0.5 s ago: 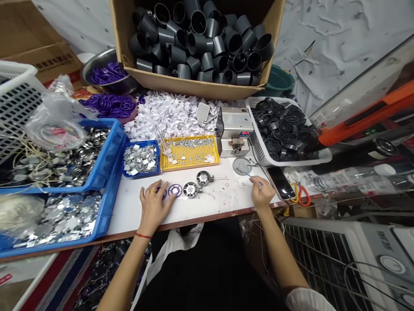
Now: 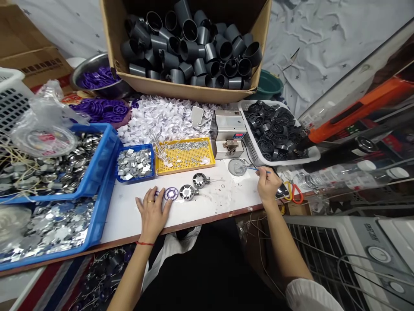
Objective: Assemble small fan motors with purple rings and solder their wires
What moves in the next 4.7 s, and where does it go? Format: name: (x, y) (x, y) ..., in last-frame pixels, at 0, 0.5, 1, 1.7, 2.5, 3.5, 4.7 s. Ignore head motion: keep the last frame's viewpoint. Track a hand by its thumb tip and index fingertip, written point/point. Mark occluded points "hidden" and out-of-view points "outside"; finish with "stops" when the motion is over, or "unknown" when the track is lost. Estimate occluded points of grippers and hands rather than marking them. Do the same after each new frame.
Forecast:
thin blue stick: (255, 169) (246, 176) (245, 179) hidden hidden (243, 193) (243, 193)
purple plastic ring: (171, 194) (171, 194) (171, 196) (156, 207) (144, 168) (159, 198) (156, 195)
thin white wire: hidden hidden hidden hidden (155, 162) (169, 203) (170, 213)
left hand: (168, 199)/(165, 189) (169, 199)/(166, 190) (170, 200)/(167, 193) (155, 204)/(152, 201) (150, 164)/(150, 160) (161, 198)/(151, 183) (159, 199)/(155, 188)
right hand: (261, 168)/(256, 169) (246, 175)/(242, 177) (246, 177)/(243, 177) (174, 160)/(169, 156) (154, 157)/(157, 162) (171, 198)/(176, 205) (172, 216)/(168, 213)

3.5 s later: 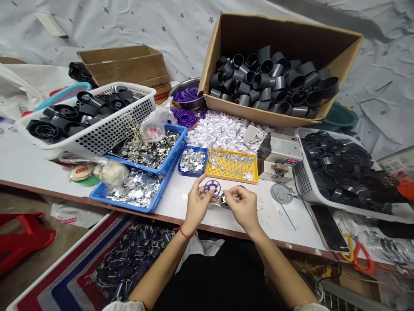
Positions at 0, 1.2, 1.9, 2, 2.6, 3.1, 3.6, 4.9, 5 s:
purple plastic ring: (212, 188) (211, 185) (224, 199) (222, 202) (221, 189) (215, 191) (214, 192) (222, 193) (222, 193)
thin white wire: (220, 195) (218, 204) (235, 198) (237, 197) hidden hidden hidden hidden hidden
left hand: (215, 189)/(208, 175) (212, 189)/(211, 179) (230, 205)/(227, 192) (228, 204)/(229, 196) (228, 189)/(226, 186) (221, 190)/(219, 182) (220, 192)/(216, 185) (227, 194)/(226, 186) (226, 194)/(226, 185)
right hand: (225, 191)/(226, 199) (222, 206)/(216, 204) (231, 203)/(236, 204) (238, 200)/(239, 191) (230, 198)/(229, 199) (230, 195)/(230, 197) (228, 198)/(229, 199) (230, 196)/(230, 198) (229, 194)/(230, 196)

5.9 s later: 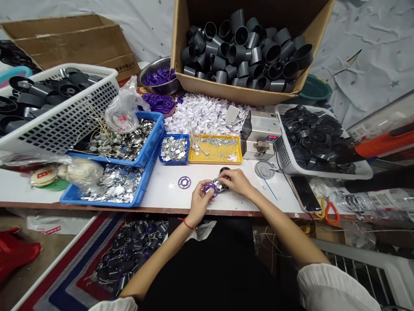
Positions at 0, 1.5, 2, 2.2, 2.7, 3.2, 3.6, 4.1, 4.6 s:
purple plastic ring: (210, 189) (204, 184) (199, 178) (199, 178) (203, 195) (196, 170) (197, 171) (195, 174) (198, 180)
left hand: (214, 188)/(211, 182) (207, 184)/(205, 181) (201, 176)/(199, 172) (201, 177)/(198, 174) (206, 195)/(208, 191) (200, 171)/(200, 165) (201, 171)/(199, 164) (200, 173)/(198, 167) (202, 179)/(201, 173)
right hand: (218, 179)/(218, 181) (215, 182)/(218, 184) (207, 179)/(213, 181) (208, 179)/(213, 181) (218, 197)/(220, 198) (209, 178)/(210, 180) (210, 179)/(212, 182) (212, 179)/(213, 182) (215, 181)/(215, 183)

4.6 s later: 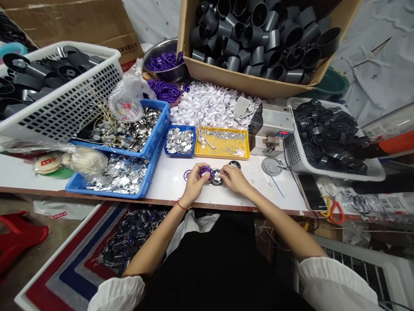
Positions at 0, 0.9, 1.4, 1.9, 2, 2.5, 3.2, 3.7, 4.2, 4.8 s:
purple plastic ring: (206, 174) (204, 178) (205, 178) (205, 178) (205, 178) (206, 180) (206, 180) (206, 194) (198, 193) (197, 181)
thin white wire: hidden hidden hidden hidden hidden hidden hidden (228, 196) (204, 210) hidden
left hand: (210, 172)/(208, 167) (206, 178)/(204, 174) (207, 178)/(205, 174) (208, 178)/(206, 174) (207, 178)/(206, 174) (209, 180)/(207, 176) (210, 180)/(208, 176) (211, 194)/(210, 187) (203, 193)/(205, 189) (221, 190)/(217, 173)
right hand: (221, 175)/(222, 177) (227, 182)/(228, 180) (229, 188)/(222, 183) (220, 181)/(220, 182) (221, 179)/(221, 181) (222, 182)/(223, 182) (219, 177)/(223, 179) (241, 201)/(239, 192) (222, 193)/(229, 181) (219, 188)/(224, 175)

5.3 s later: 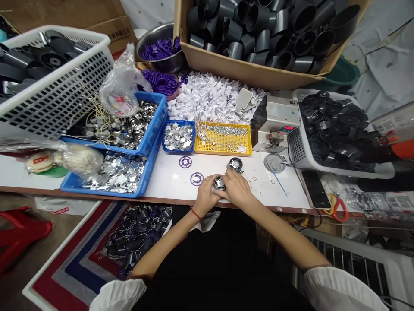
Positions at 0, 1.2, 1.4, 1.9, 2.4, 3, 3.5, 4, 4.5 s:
purple plastic ring: (197, 179) (197, 179) (197, 179) (196, 182) (209, 178) (201, 177) (200, 161) (196, 167) (195, 170)
thin white wire: hidden hidden hidden (206, 198) (225, 195) hidden hidden hidden hidden
left hand: (220, 189)/(220, 176) (218, 188)/(222, 175) (218, 188)/(222, 171) (198, 180)/(196, 177) (212, 176)/(211, 168) (206, 173)/(206, 166) (202, 160)/(204, 152) (199, 165)/(199, 157) (197, 168)/(197, 160)
right hand: (215, 187)/(222, 181) (216, 188)/(218, 181) (215, 185)/(223, 177) (210, 189)/(218, 176) (221, 188)/(217, 187) (219, 184)/(219, 187) (211, 172)/(211, 172) (213, 175)/(211, 176) (211, 177)/(210, 179)

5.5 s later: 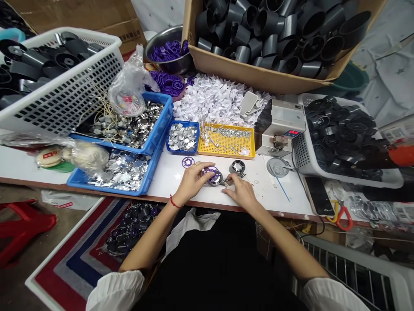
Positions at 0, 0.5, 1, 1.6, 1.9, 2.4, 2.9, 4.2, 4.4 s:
round black and silver fan motor: (238, 168) (238, 168) (238, 168) (238, 168) (236, 167) (219, 173) stops
round black and silver fan motor: (216, 178) (217, 177) (216, 178) (213, 179) (204, 175) (204, 175) (204, 175) hidden hidden
purple plastic ring: (188, 162) (188, 162) (188, 162) (186, 164) (184, 165) (184, 167) (186, 162) (209, 167) (211, 168)
thin white wire: hidden (231, 191) (216, 188) (197, 186) (187, 184) (187, 184) (187, 184) hidden hidden
left hand: (214, 173)/(215, 165) (219, 186)/(219, 165) (216, 185)/(213, 171) (198, 171)/(196, 164) (192, 165)/(186, 158) (188, 167)/(184, 158) (189, 160)/(185, 157) (211, 170)/(209, 159) (213, 172)/(213, 161)
right hand: (224, 188)/(225, 179) (227, 195)/(234, 180) (210, 182)/(218, 171) (206, 184)/(215, 177) (222, 172)/(234, 151) (220, 142)/(221, 139) (222, 129)/(217, 128) (229, 183)/(227, 187) (232, 183)/(229, 186)

